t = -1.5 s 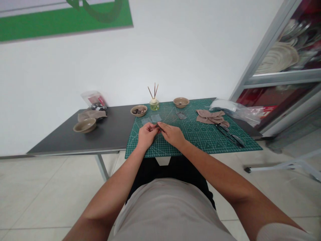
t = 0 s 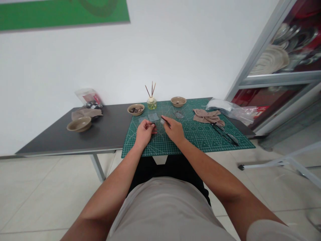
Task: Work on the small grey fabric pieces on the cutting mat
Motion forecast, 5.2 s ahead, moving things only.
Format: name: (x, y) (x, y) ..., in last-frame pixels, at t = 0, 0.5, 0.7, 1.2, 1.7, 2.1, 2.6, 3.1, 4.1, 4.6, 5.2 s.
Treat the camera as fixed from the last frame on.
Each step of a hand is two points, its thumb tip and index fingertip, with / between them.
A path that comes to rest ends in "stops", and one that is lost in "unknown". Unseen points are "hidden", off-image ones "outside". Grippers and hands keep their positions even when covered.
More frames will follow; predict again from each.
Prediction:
small grey fabric piece: (165, 122) (159, 125) (159, 126) (161, 126) stops
left hand: (156, 125)/(152, 126) (157, 126)/(157, 123) (157, 127)/(157, 121) (158, 127)/(157, 126) stops
right hand: (165, 122)/(160, 116) (162, 126)/(155, 122) (161, 126)/(154, 123) (159, 125)/(158, 125) (159, 126)/(158, 126) (159, 126)/(158, 126) (158, 127)/(158, 126) (159, 126)/(159, 126) (159, 126)/(159, 126) (161, 126)/(159, 125) (158, 128)/(158, 127)

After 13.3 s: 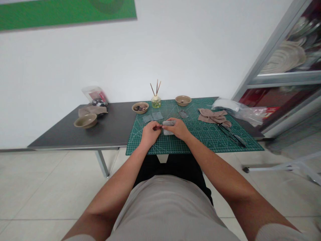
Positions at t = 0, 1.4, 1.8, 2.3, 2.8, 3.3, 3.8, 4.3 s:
small grey fabric piece: (168, 126) (162, 133) stops
left hand: (160, 130)/(161, 129) (162, 136)/(163, 131) stops
right hand: (162, 127)/(165, 125) (163, 132)/(162, 132) (162, 132)/(161, 133) (163, 134)/(161, 134) (162, 133)/(160, 133) (164, 132)/(163, 133) (162, 135)/(161, 135) (163, 133)/(162, 133)

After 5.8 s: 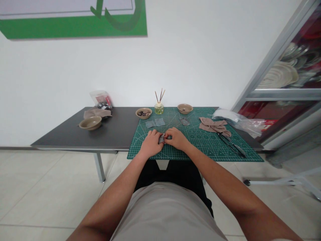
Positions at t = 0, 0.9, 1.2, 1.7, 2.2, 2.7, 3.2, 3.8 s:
small grey fabric piece: (162, 139) (162, 138) (163, 138) (163, 138) (173, 121) (168, 126) (167, 128) (165, 130)
left hand: (162, 142)/(163, 137) (163, 141)/(164, 136) (163, 139)/(163, 135) (156, 132)/(156, 129) (153, 132)/(153, 129) (158, 133)/(159, 131) (159, 134)/(158, 130) (160, 131)/(160, 131)
right hand: (165, 139)/(166, 140) (165, 139)/(165, 139) (165, 136)/(164, 136) (162, 142)/(165, 133) (174, 122)/(174, 112) (171, 130)/(169, 126) (170, 131)/(169, 129) (163, 132)/(161, 130)

